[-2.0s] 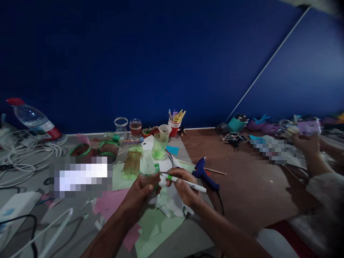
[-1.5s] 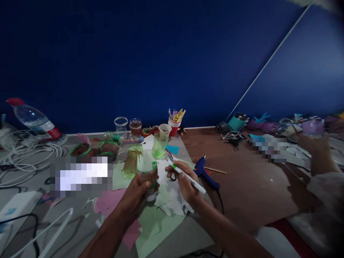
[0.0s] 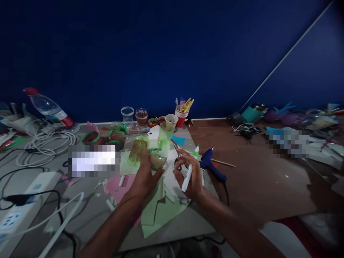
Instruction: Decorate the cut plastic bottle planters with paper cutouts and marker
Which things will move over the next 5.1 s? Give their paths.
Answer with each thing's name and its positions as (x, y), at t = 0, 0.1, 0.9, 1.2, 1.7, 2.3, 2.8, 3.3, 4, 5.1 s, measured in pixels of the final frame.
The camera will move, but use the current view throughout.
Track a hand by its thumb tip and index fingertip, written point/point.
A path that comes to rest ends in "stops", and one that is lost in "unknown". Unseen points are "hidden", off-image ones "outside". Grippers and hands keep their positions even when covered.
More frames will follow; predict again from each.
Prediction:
small cut bottle planter with green trim: (157, 160) (165, 159) stops
white marker with light green band: (189, 173) (189, 174) (165, 199) (172, 191) (166, 204) (169, 197) (175, 189) (177, 188) (169, 194) (175, 194)
small paper strip: hidden hidden hidden hidden hidden (148, 202) (158, 194) (158, 200) (156, 196) (156, 197)
light green paper sheet: (161, 209) (161, 209) (154, 210) (157, 211) stops
left hand: (163, 169)/(152, 148) (164, 169)/(156, 150) (140, 243)/(148, 226) (139, 217)/(143, 200) (133, 193)/(139, 191) (141, 200)/(146, 199) (149, 194)/(153, 193) (146, 198)/(152, 198) (150, 194)/(151, 191) (155, 219)/(159, 207)
right hand: (176, 171)/(182, 157) (176, 172)/(181, 158) (155, 209)/(150, 192) (161, 196)/(156, 182) (162, 216)/(155, 203) (162, 204)/(155, 192) (165, 190)/(160, 182) (167, 189)/(161, 180) (162, 191)/(155, 187) (158, 191)/(156, 193)

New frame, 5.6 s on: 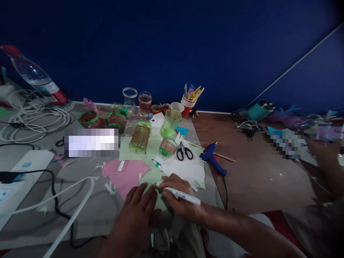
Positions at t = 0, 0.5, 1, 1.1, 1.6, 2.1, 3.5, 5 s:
white marker with light green band: (180, 194) (182, 199) (175, 195) (174, 196) (172, 197) (172, 195) (182, 189) (179, 186)
right hand: (166, 191)/(159, 190) (168, 194)/(162, 191) (163, 191)/(159, 192) (162, 191)/(159, 193) (161, 190)/(160, 197) (160, 190)/(162, 198) (168, 185)/(165, 188) (167, 184)/(165, 188)

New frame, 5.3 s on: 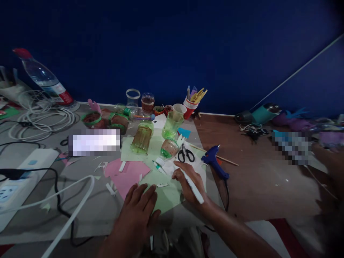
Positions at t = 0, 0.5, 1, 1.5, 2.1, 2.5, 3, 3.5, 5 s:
white marker with light green band: (190, 183) (172, 197) (189, 182) (194, 172) (201, 182) (197, 183) (195, 182) (195, 182) (183, 167)
small paper strip: (162, 185) (161, 187) (168, 174) (180, 163) (174, 166) (173, 165) (173, 165) (173, 164) (160, 150)
left hand: (157, 207)/(159, 196) (156, 208)/(159, 197) (161, 177)/(161, 171) (181, 163)/(176, 166) (174, 163)/(170, 165) (174, 162)/(169, 164) (173, 163)/(170, 165) (173, 163)/(170, 164) (161, 151)/(159, 153)
right hand: (178, 173)/(173, 164) (167, 192)/(159, 183) (178, 177)/(175, 166) (184, 167)/(185, 155) (187, 173)/(181, 168) (184, 173)/(179, 168) (182, 172)/(177, 167) (182, 173)/(176, 169) (186, 166)/(179, 152)

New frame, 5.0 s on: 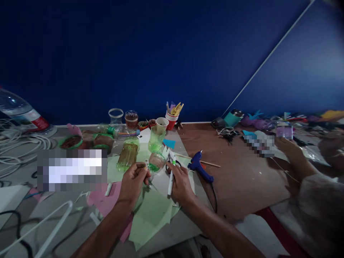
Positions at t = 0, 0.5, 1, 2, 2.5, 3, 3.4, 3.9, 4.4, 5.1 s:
white marker with light green band: (171, 179) (170, 172) (167, 176) (160, 186) (160, 187) (176, 176) (177, 167) (174, 169) (171, 172) (169, 173)
small paper strip: (147, 166) (145, 165) (144, 165) (148, 174) hidden hidden hidden hidden hidden hidden
left hand: (148, 167)/(147, 168) (146, 164)/(144, 166) (147, 165)/(145, 166) (148, 181)/(147, 171) (109, 191)/(105, 190) (125, 186)/(125, 181) (155, 181)/(156, 179) (153, 183)/(155, 180) (154, 184)/(156, 180) (151, 185)/(154, 181)
right hand: (174, 178)/(166, 164) (174, 179)/(165, 165) (171, 177)/(167, 168) (161, 186)/(158, 188) (163, 187)/(159, 189) (176, 178)/(180, 176) (185, 164)/(187, 164) (181, 166)/(183, 166) (177, 169)/(177, 166) (172, 171)/(170, 171)

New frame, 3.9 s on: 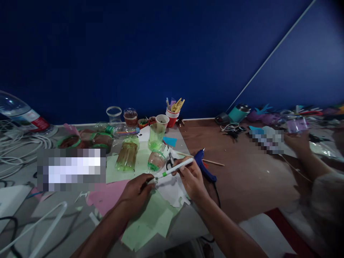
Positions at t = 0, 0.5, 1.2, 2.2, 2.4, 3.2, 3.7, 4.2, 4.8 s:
white marker with light green band: (174, 169) (169, 171) (163, 170) (190, 155) (179, 153) (180, 151) (178, 154) stops
left hand: (152, 183)/(155, 180) (153, 184)/(156, 180) (150, 186)/(153, 182) (148, 185)/(151, 185) (153, 188)/(156, 184) (160, 189)/(161, 185) (154, 187)/(156, 187) (151, 185)/(154, 188) (148, 183)/(152, 182)
right hand: (181, 166)/(183, 166) (176, 170)/(177, 166) (171, 172)/(169, 171) (192, 160)/(193, 153) (181, 167)/(173, 157) (173, 168)/(171, 161) (175, 168)/(175, 165) (175, 169)/(178, 165) (177, 170)/(179, 166)

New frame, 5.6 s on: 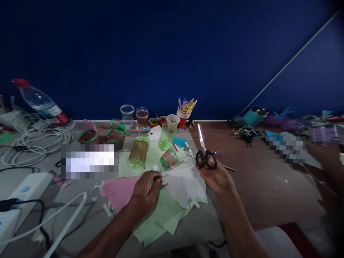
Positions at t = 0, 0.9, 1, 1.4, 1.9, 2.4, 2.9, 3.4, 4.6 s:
black-handled scissors: (204, 152) (177, 182) (176, 182) (170, 184) (165, 185) stops
small paper strip: (164, 184) (155, 169) (155, 169) (154, 169) (156, 171) (157, 171) (158, 173) (157, 174) (159, 177)
left hand: (158, 179)/(161, 180) (148, 169)/(150, 167) (149, 169)/(150, 167) (151, 168)/(147, 166) (155, 170)/(151, 168) (157, 172)/(154, 172) (161, 174)/(157, 177) (161, 175)/(157, 178) (160, 176)/(157, 181)
right hand: (208, 159)/(206, 160) (177, 196)/(170, 179) (173, 196)/(168, 180) (172, 195)/(167, 180) (170, 197)/(164, 182) (170, 196)/(165, 182) (169, 197)/(164, 185) (167, 198)/(164, 187) (166, 201)/(162, 188)

